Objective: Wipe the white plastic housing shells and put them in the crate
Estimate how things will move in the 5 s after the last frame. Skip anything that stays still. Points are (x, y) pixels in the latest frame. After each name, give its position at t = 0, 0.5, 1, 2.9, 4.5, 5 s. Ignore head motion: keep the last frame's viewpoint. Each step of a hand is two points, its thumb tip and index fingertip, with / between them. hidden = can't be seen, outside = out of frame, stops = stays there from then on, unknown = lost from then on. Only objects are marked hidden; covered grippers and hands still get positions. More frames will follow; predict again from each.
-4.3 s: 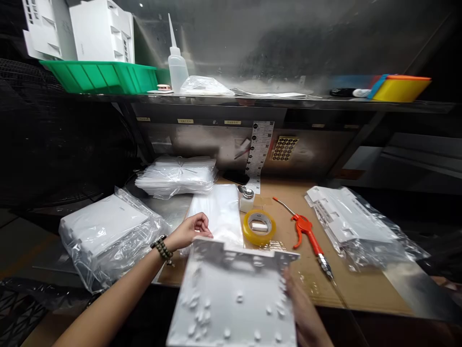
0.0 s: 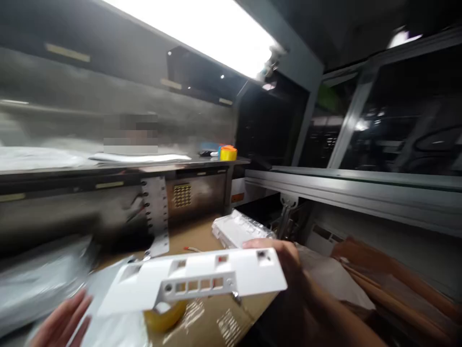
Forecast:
white plastic housing shell: (195, 278) outside outside hidden outside outside
right hand: (262, 255)/(254, 245) (166, 340)/(151, 331) (178, 336)/(167, 322) (160, 317)/(148, 311) outside outside

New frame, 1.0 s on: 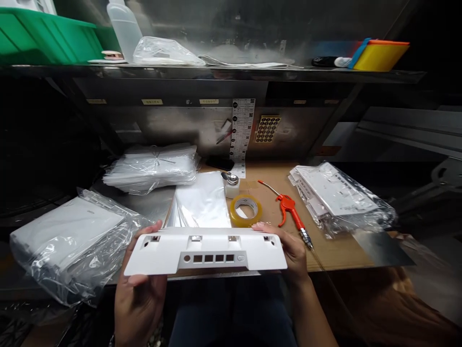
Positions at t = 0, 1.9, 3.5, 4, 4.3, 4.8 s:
white plastic housing shell: (206, 251) hidden (186, 238) (185, 236) stops
small white wiping cloth: hidden hidden (182, 290) (208, 231) (197, 253) (199, 258)
right hand: (265, 240)/(261, 228) (248, 220)/(240, 212) (193, 275)/(189, 265) (212, 245)/(207, 233) (203, 257)/(195, 247) (207, 262)/(197, 255)

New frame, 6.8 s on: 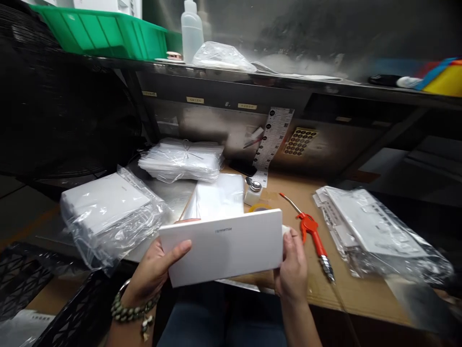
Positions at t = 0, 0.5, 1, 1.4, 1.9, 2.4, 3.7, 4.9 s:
white plastic housing shell: (224, 248) (210, 250) (211, 253) (210, 249) (236, 252) (239, 240) (227, 231) (194, 237)
small white wiping cloth: (286, 232) (313, 236) (267, 231) (282, 222) (326, 227) (304, 224) (264, 253) (270, 256)
left hand: (190, 243)/(192, 232) (196, 253)/(194, 254) (193, 272)/(205, 263) (203, 259)/(199, 253) (204, 240)/(201, 230) (222, 259)/(226, 252) (211, 225)/(211, 205) (149, 235)/(165, 227)
right hand: (286, 233)/(280, 230) (309, 244)/(313, 235) (275, 237)/(272, 230) (292, 226)/(290, 221) (329, 222)/(327, 219) (311, 219)/(300, 221) (267, 262)/(269, 250) (279, 261)/(277, 253)

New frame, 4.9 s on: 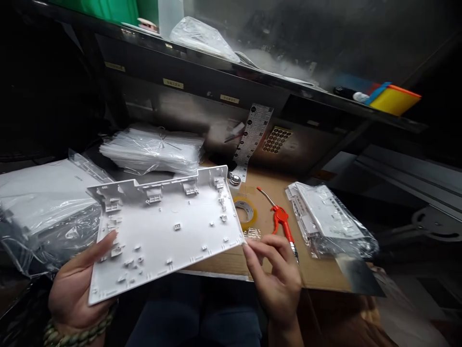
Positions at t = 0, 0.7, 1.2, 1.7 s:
white plastic housing shell: (167, 231) (171, 257) (199, 253) (202, 265)
small white wiping cloth: (245, 244) (256, 207) (260, 200) (209, 220)
left hand: (112, 230)/(134, 222) (127, 268)/(123, 232) (170, 261)/(157, 226) (198, 259)/(188, 221)
right hand: (253, 248)/(251, 240) (264, 211)/(266, 203) (260, 204)/(262, 201) (215, 227)/(210, 218)

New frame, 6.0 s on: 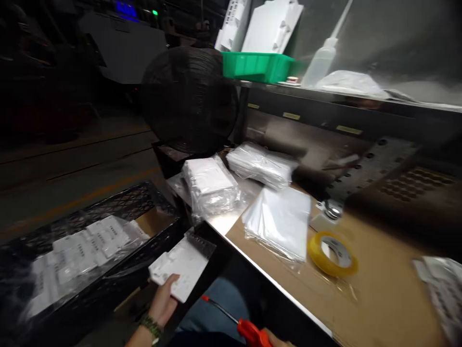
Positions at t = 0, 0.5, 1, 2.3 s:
white plastic housing shell: (183, 267) (242, 275) (337, 288) (328, 306)

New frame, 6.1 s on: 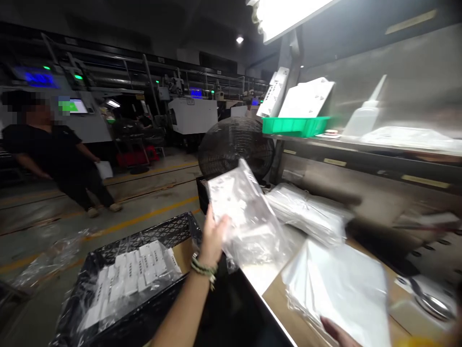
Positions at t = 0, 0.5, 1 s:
white plastic housing shell: (237, 202) (246, 214) (256, 219)
clear plastic bag: (247, 216) (251, 229) (260, 228)
left hand: (227, 214)/(216, 202) (240, 215)/(232, 208) (266, 250)/(265, 241)

